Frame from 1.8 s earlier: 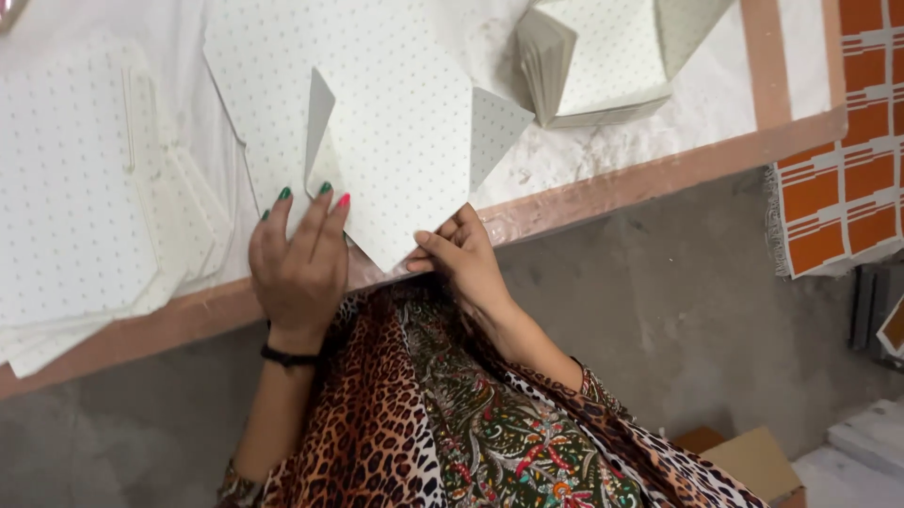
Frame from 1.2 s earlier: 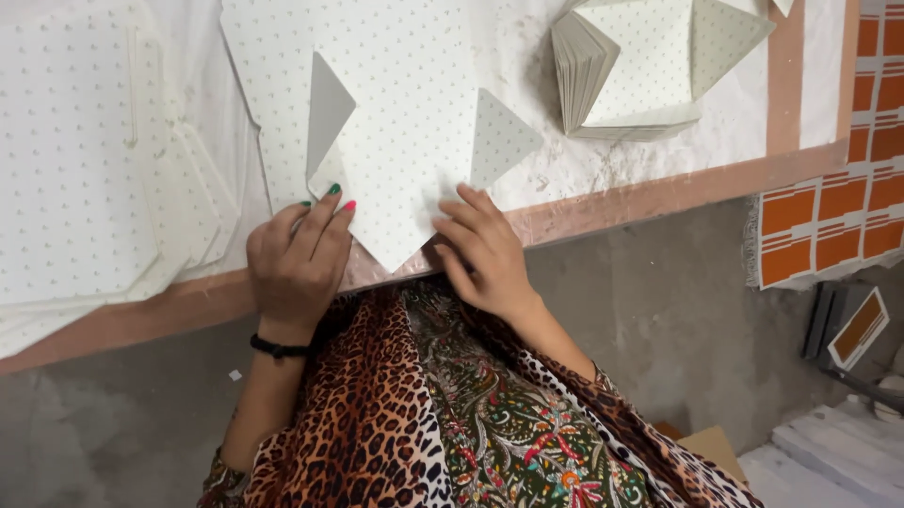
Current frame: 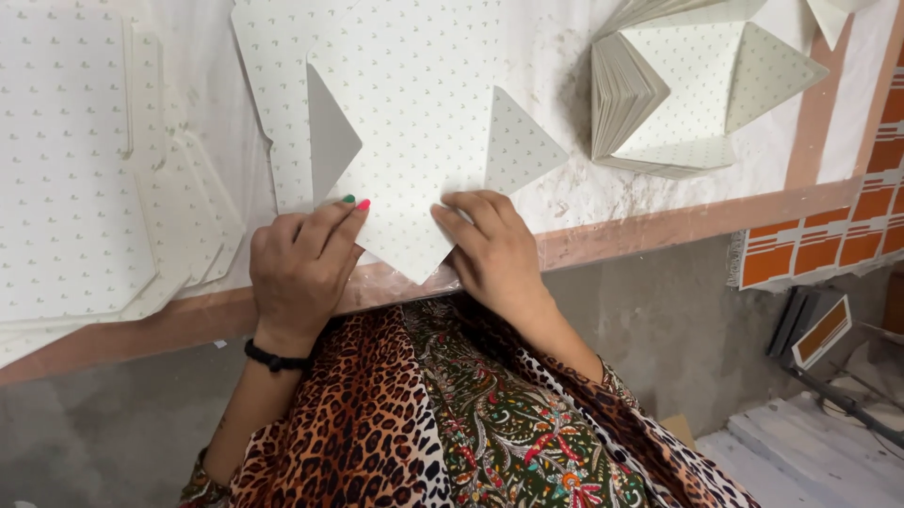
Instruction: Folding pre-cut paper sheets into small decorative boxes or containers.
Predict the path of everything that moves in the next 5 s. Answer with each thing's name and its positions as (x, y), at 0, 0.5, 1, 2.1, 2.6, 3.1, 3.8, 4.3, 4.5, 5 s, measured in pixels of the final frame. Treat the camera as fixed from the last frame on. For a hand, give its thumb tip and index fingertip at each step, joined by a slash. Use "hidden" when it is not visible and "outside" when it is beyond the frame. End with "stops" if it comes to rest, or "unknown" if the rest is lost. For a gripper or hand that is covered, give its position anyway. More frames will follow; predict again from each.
white dotted pre-cut paper sheet: (403, 138) (399, 142) (403, 129) (397, 132) (384, 160) (388, 151) (381, 135) (388, 134) (382, 130) (391, 127)
left hand: (360, 233)/(360, 207) (360, 223)/(330, 190) (382, 225)/(375, 199) (386, 237)/(325, 200) (360, 257)/(363, 220) (384, 232)/(342, 184) (413, 263)/(408, 214) (417, 261)/(415, 204) (418, 259)/(411, 198) (408, 256)/(407, 208)
right hand: (461, 246)/(439, 207) (431, 212)/(454, 202) (415, 187)/(453, 176) (439, 246)/(436, 218) (432, 236)/(422, 232) (432, 235)/(429, 215) (415, 196)/(457, 201) (440, 212)/(457, 163) (426, 209)/(450, 152) (424, 207)/(440, 149)

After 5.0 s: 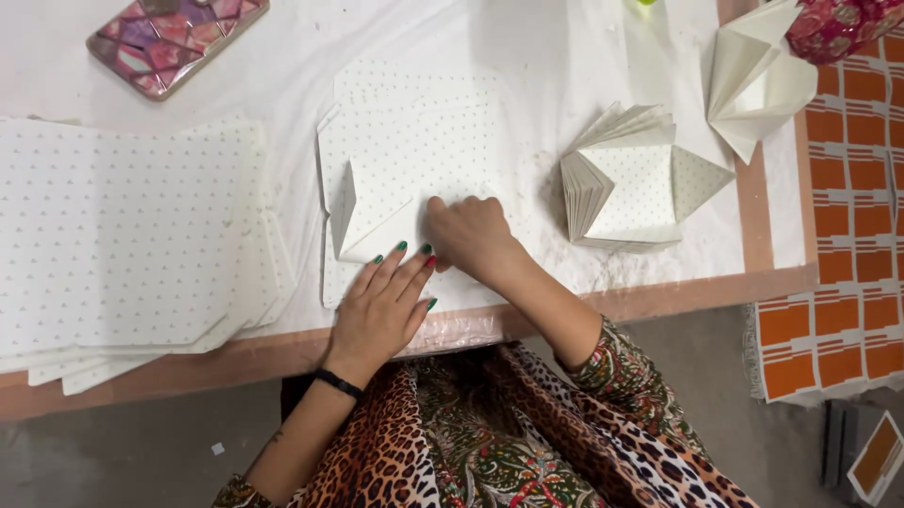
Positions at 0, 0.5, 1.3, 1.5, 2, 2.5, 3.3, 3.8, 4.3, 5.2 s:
white dotted pre-cut paper sheet: (417, 209) (414, 216) (413, 219) (422, 226) (411, 223) (410, 229) (413, 223) (416, 219) (420, 226) (431, 226)
left hand: (429, 303)/(428, 264) (428, 307)/(425, 264) (426, 306)/(415, 270) (431, 313)/(418, 283) (422, 302)/(414, 265) (407, 301)/(392, 259) (415, 294)/(398, 253) (417, 296)/(404, 255) (415, 299)/(387, 259) (402, 295)/(393, 260)
right hand: (441, 268)/(451, 224) (440, 272)/(449, 221) (439, 267)/(433, 220) (416, 258)/(420, 216) (428, 302)/(427, 264) (426, 307)/(426, 272) (439, 300)/(445, 271) (422, 301)/(421, 264) (430, 300)/(425, 268) (419, 300)/(416, 257)

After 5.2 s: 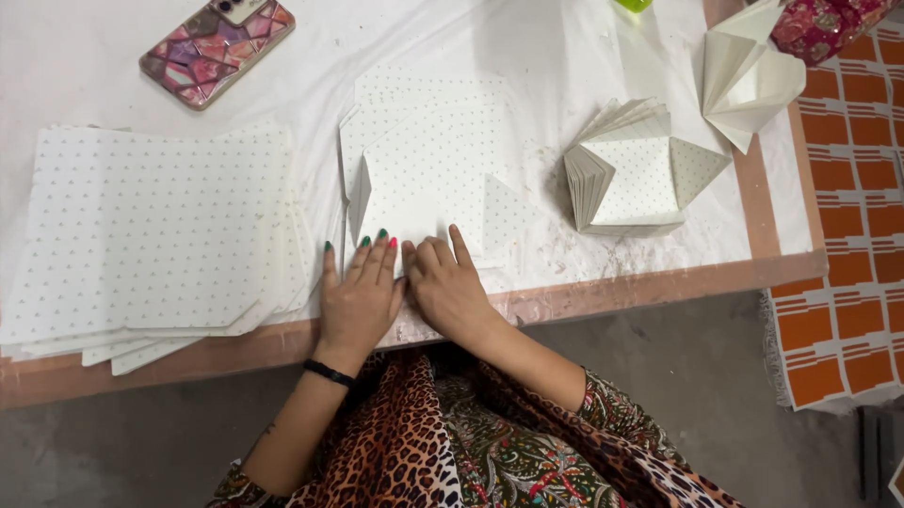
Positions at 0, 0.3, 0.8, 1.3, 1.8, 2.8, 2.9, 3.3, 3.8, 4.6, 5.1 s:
white dotted pre-cut paper sheet: (424, 212) (423, 204) (422, 209) (409, 201) (414, 212) (379, 197) (367, 202) (368, 200) (384, 188) (386, 239) (374, 254)
left hand: (399, 280)/(389, 246) (404, 276)/(385, 245) (394, 272)/(382, 242) (402, 273)/(388, 240) (403, 284)/(392, 254) (363, 287)/(361, 257) (360, 295)/(359, 263) (364, 285)/(334, 240) (373, 272)/(347, 226) (335, 278)/(304, 242) (290, 276)/(233, 242)
right hand: (414, 283)/(410, 241) (415, 291)/(416, 246) (408, 290)/(399, 246) (435, 290)/(430, 252) (438, 266)/(428, 256) (428, 280)/(425, 255) (419, 287)/(418, 258) (415, 279)/(424, 240) (483, 244)/(503, 213) (460, 260)/(457, 235) (476, 240)/(469, 233)

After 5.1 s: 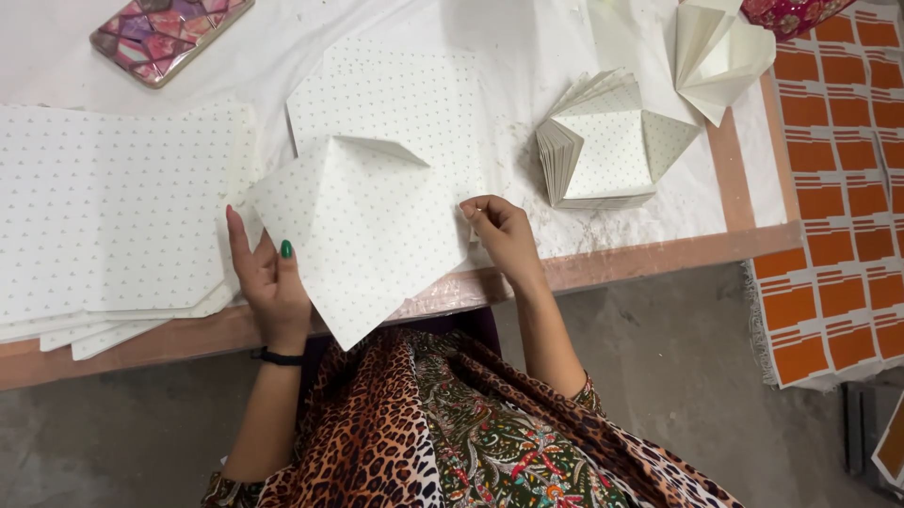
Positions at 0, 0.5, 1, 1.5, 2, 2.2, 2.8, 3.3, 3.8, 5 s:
white dotted pre-cut paper sheet: (370, 226) (402, 227) (406, 186) (394, 195) (401, 192) (402, 192) (403, 189) stops
left hand: (287, 248)/(231, 213) (296, 239)/(276, 209) (390, 262)/(391, 236) (400, 272)/(403, 249) (380, 260)/(382, 243) (381, 245)/(377, 240) (380, 221)/(369, 192) (421, 264)/(415, 227) stops
right hand: (470, 211)/(463, 207) (475, 207)/(476, 201) (450, 237)/(445, 235) (458, 257)/(442, 236) (470, 248)/(454, 226) (456, 242)/(453, 227) (441, 217)/(465, 206) (428, 259)/(427, 225) (450, 238)/(446, 219) (437, 223)/(471, 232)

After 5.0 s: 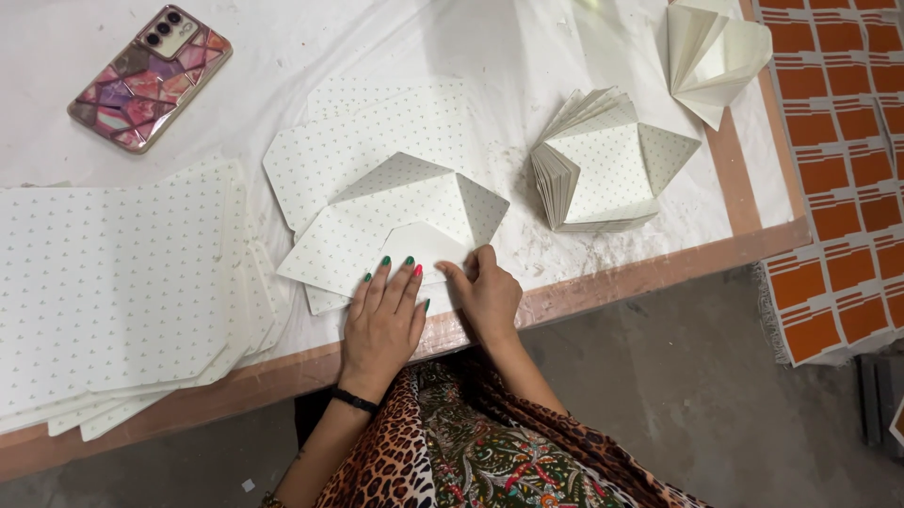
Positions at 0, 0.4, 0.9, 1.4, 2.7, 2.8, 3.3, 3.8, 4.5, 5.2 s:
white dotted pre-cut paper sheet: (397, 229) (398, 230) (395, 226) (394, 227) (343, 259) (346, 259) (370, 236) (380, 235) (393, 218) (391, 223)
left hand: (423, 305)/(415, 273) (422, 304)/(414, 272) (422, 303)/(413, 272) (421, 306)/(412, 273) (347, 286)/(360, 293) (347, 285)/(358, 288) (331, 281)/(348, 307) (314, 283)/(338, 308) (342, 282)/(305, 251) (375, 276)/(363, 289)
right hand: (436, 264)/(471, 269) (456, 256)/(480, 268) (470, 247)/(495, 268) (473, 249)/(480, 251) (416, 288)/(413, 267) (405, 300)/(401, 283) (422, 282)/(418, 279) (443, 276)/(434, 273) (467, 255)/(486, 220) (444, 248)/(444, 226)

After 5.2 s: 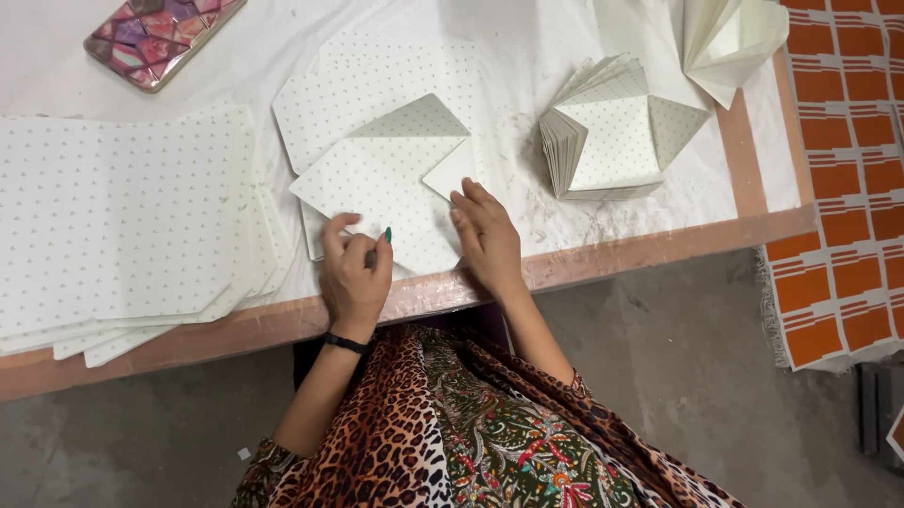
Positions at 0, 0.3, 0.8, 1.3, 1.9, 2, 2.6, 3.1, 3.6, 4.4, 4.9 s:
white dotted pre-cut paper sheet: (403, 188) (408, 196) (414, 201) (415, 188) (423, 181) (414, 183) (409, 176) (788, 94) (625, 142) (592, 124) (596, 125)
left hand: (386, 241)/(373, 254) (387, 245)/(313, 213) (386, 250)/(387, 218) (347, 242)/(324, 208) (349, 247)/(332, 212) (349, 250)/(333, 217) (338, 253)/(325, 226) (342, 252)/(330, 225) (352, 242)/(342, 213) (339, 237)/(328, 211) (333, 240)/(322, 211)
right hand: (454, 213)/(454, 193) (444, 227)/(459, 194) (442, 223)/(465, 181) (516, 212)/(528, 191) (439, 250)/(431, 231) (426, 229)/(428, 208) (436, 229)/(437, 225) (782, 167)/(799, 158) (670, 216)/(652, 196) (628, 157)/(624, 120) (511, 114)/(522, 116)

